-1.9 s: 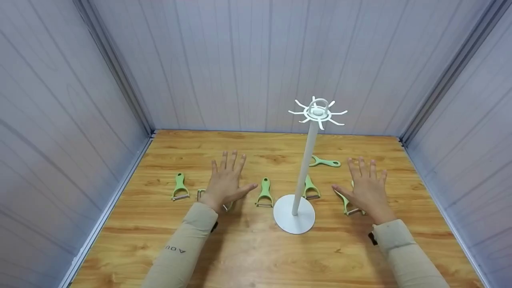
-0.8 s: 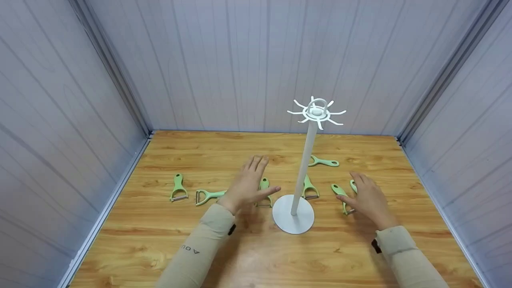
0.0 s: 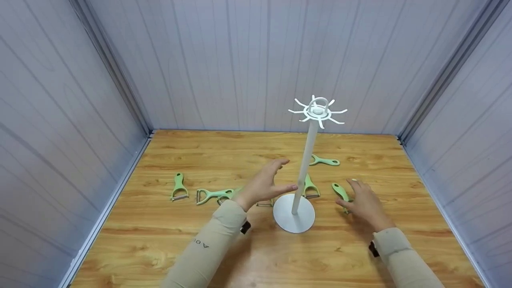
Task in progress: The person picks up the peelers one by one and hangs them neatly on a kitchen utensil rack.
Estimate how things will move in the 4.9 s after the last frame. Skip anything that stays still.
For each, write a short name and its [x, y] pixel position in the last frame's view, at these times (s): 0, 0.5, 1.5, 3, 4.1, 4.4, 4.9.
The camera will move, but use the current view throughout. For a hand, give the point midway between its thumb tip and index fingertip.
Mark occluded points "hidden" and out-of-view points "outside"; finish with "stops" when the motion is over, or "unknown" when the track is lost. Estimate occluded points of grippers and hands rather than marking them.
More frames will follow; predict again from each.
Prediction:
green peeler: [345, 197] [345, 197] [344, 196] [345, 179] [343, 162] [343, 159] [346, 154]
left hand: [291, 171] [301, 177] stops
right hand: [339, 188] [337, 190] [337, 196] [341, 177] [338, 162] [340, 160] [341, 155]

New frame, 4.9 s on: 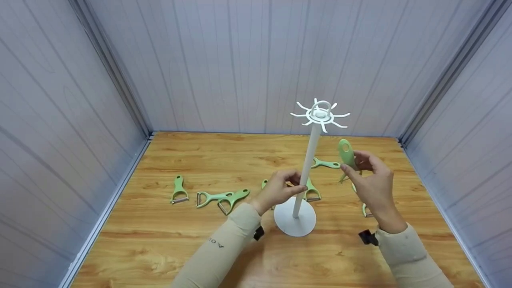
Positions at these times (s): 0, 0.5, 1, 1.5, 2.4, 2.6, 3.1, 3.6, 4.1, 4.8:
green peeler: [349, 158] [352, 155] [355, 150] [351, 146] [333, 144] [332, 144] [327, 143] [327, 143] [319, 143] [319, 143]
right hand: [343, 158] [346, 156] [348, 152] [345, 149] [328, 147] [326, 146] [323, 144] [323, 145] [333, 149] [347, 153]

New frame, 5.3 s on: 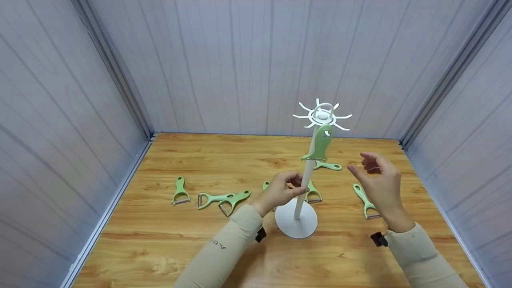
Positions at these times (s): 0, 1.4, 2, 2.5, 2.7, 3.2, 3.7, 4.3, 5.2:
right hand: [351, 160] [357, 177] [361, 183] [361, 189] [361, 192] [362, 194] stops

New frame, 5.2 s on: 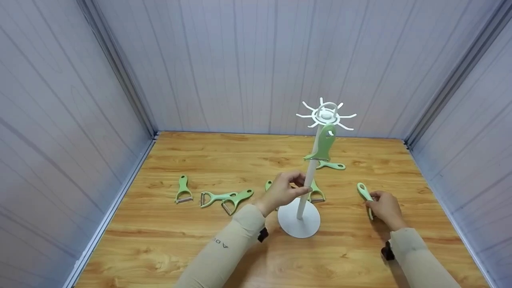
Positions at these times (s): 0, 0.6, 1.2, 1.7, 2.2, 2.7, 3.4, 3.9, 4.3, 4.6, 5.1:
pale mint peeler: [368, 198] [363, 193] [357, 185] [353, 179] [351, 174] [350, 169] [352, 162] [355, 152] [354, 147] [347, 146] [338, 148]
right hand: [366, 197] [360, 192] [355, 184] [351, 178] [347, 173] [346, 168] [348, 162] [351, 153] [349, 149] [342, 148] [334, 150]

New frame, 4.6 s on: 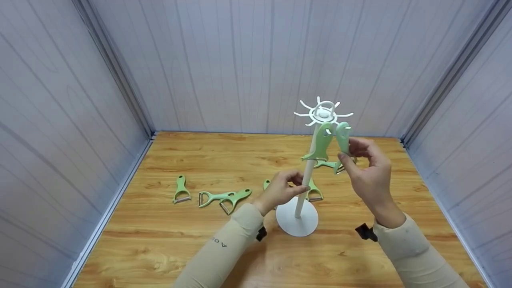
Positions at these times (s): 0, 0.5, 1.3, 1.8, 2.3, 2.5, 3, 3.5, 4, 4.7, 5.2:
pale mint peeler: [344, 145] [335, 147] [327, 149] stops
right hand: [339, 146] [331, 148] [339, 153] [346, 161] [345, 166] [344, 168] [339, 175] [330, 175] [322, 174] [312, 177] [309, 182]

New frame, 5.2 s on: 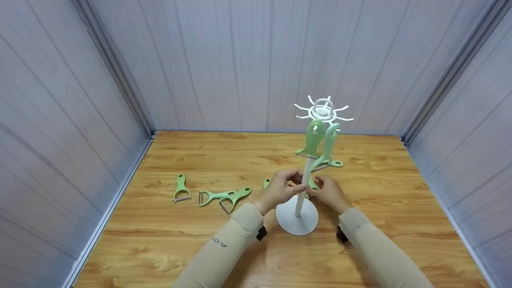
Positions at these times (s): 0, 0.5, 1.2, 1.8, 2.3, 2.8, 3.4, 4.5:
green peeler: [314, 186] [316, 186] [323, 185] [330, 180] [336, 172] [338, 164] [343, 161] [352, 154]
right hand: [309, 181] [311, 185] [320, 184] [325, 177] [330, 169] [334, 163] [338, 158] [347, 156]

